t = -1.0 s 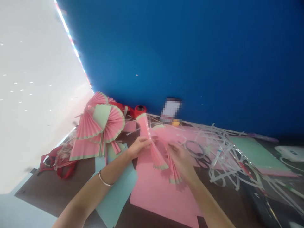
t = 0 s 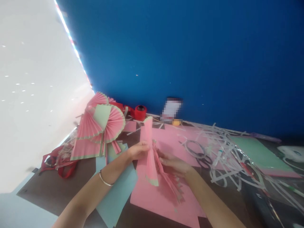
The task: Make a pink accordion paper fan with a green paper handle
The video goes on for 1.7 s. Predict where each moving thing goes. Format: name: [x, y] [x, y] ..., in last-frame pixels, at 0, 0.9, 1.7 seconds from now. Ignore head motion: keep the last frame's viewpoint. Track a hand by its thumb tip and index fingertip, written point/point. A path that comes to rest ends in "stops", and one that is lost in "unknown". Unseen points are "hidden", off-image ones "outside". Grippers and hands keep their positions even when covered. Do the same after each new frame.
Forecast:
pink pleated paper with green edges: [150, 150] [140, 141] [153, 143]
pink pleated paper with green edges: [162, 171] [158, 168] [193, 157]
left hand: [149, 148]/[154, 150] [138, 133]/[142, 142] [154, 139]/[159, 141]
right hand: [158, 158]/[151, 156] [172, 191]/[170, 201] [157, 163]/[159, 168]

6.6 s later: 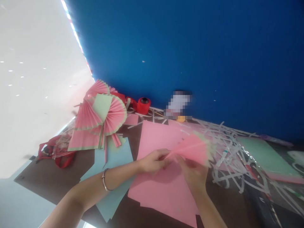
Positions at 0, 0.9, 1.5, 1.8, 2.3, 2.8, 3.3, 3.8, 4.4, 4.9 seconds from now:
pink pleated paper with green edges: [173, 154] [184, 160] [186, 142] [186, 141] [182, 140] [163, 165] [165, 170] [163, 172] [165, 168] [167, 157]
pink pleated paper with green edges: [178, 154] [186, 162] [186, 146] [186, 145] [182, 144] [166, 168] [168, 173] [166, 175] [170, 170] [176, 160]
left hand: [174, 160]/[176, 164] [170, 167]/[177, 166] [162, 144]/[159, 132] [161, 144]/[157, 127] [159, 138]/[153, 124] [161, 141]/[161, 138] [166, 149]/[165, 141] [166, 147]/[163, 146] [162, 141]/[159, 142] [168, 154]/[168, 152]
right hand: [179, 156]/[183, 152] [229, 156]/[220, 152] [213, 152]/[216, 149] [209, 153]/[213, 148] [200, 153]/[205, 150] [169, 151]/[165, 148] [167, 154]/[165, 149] [165, 155]/[162, 151] [173, 151]/[170, 156] [182, 149]/[177, 156]

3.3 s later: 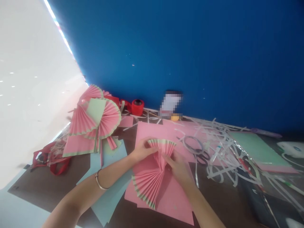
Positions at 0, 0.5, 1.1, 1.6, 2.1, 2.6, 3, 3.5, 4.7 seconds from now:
pink pleated paper with green edges: [160, 168] [158, 171] [159, 166] [161, 156] [155, 150] [148, 141] [146, 137] [153, 146] [146, 149]
pink pleated paper with green edges: [162, 171] [161, 173] [164, 168] [170, 158] [171, 155] [184, 153] [218, 160] [180, 171] [158, 187]
left hand: [160, 148]/[158, 140] [159, 146]/[156, 145] [155, 141]/[152, 142] [161, 153]/[162, 150] [161, 151]/[159, 150] [149, 133]/[150, 136] [148, 134]/[150, 134] [156, 138]/[158, 134] [162, 156]/[157, 152]
right hand: [161, 152]/[160, 148] [159, 154]/[157, 150] [167, 149]/[164, 155] [175, 147]/[171, 154] [169, 155]/[173, 153] [187, 150]/[188, 149] [224, 155]/[221, 152] [183, 155]/[179, 159] [180, 163]/[171, 144]

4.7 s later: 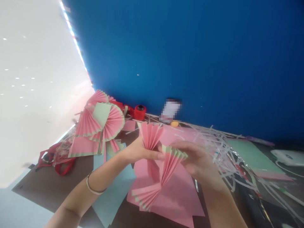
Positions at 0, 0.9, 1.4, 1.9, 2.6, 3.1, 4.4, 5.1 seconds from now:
pink pleated paper with green edges: [151, 151] [148, 160] [151, 158] [155, 139] [163, 151] [163, 151] [156, 163] [158, 165]
pink pleated paper with green edges: [162, 183] [163, 185] [151, 177] [160, 165] [157, 164] [153, 168] [159, 168] [161, 172]
left hand: [165, 157]/[161, 154] [169, 177]/[166, 169] [166, 167]/[165, 161] [157, 132]/[163, 135] [167, 147]/[172, 159] [168, 152]/[173, 151] [163, 156]/[167, 169] [163, 155]/[174, 163]
right hand: [182, 162]/[174, 146] [168, 172]/[168, 162] [173, 168]/[179, 166] [181, 165]/[186, 164] [180, 157]/[181, 155] [181, 156]/[182, 157] [180, 156]/[187, 153] [176, 152]/[176, 141]

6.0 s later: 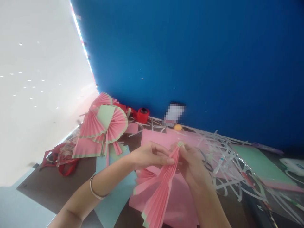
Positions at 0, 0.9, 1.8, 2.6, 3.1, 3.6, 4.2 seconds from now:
pink pleated paper with green edges: [159, 172] [156, 148] [154, 146] [154, 147] [154, 147] [153, 146] [144, 135]
pink pleated paper with green edges: [166, 179] [161, 150] [159, 149] [159, 149] [157, 149] [156, 148] [147, 135]
left hand: [175, 162]/[179, 161] [159, 135]/[157, 130] [159, 135]/[159, 130] [156, 131]/[158, 132] [153, 128]/[155, 132] [151, 128]/[155, 130] [147, 127]/[144, 129]
right hand: [178, 143]/[172, 147] [160, 153]/[158, 155] [158, 152]/[157, 156] [156, 153]/[154, 154] [154, 151]/[155, 158] [157, 150]/[147, 155] [158, 155]/[158, 150]

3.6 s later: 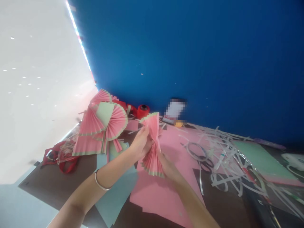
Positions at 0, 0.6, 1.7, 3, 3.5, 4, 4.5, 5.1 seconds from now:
pink pleated paper with green edges: [153, 143] [144, 132] [153, 129] [151, 139] [151, 140] [152, 144] [158, 151] [156, 145]
pink pleated paper with green edges: [157, 144] [147, 131] [155, 128] [152, 140] [152, 141] [153, 145] [159, 152] [157, 146]
left hand: [151, 124]/[155, 127] [147, 124]/[144, 126] [155, 129]/[152, 126] [157, 139]/[160, 138] [143, 126]/[146, 128] [142, 127]/[146, 126] [159, 147]/[159, 147] [143, 127]/[146, 128]
right hand: [157, 147]/[147, 152] [159, 152]/[158, 147] [170, 151]/[166, 146] [166, 153]/[161, 152] [173, 162]/[165, 155] [170, 159]/[167, 157] [165, 160]/[163, 156] [172, 162]/[165, 155]

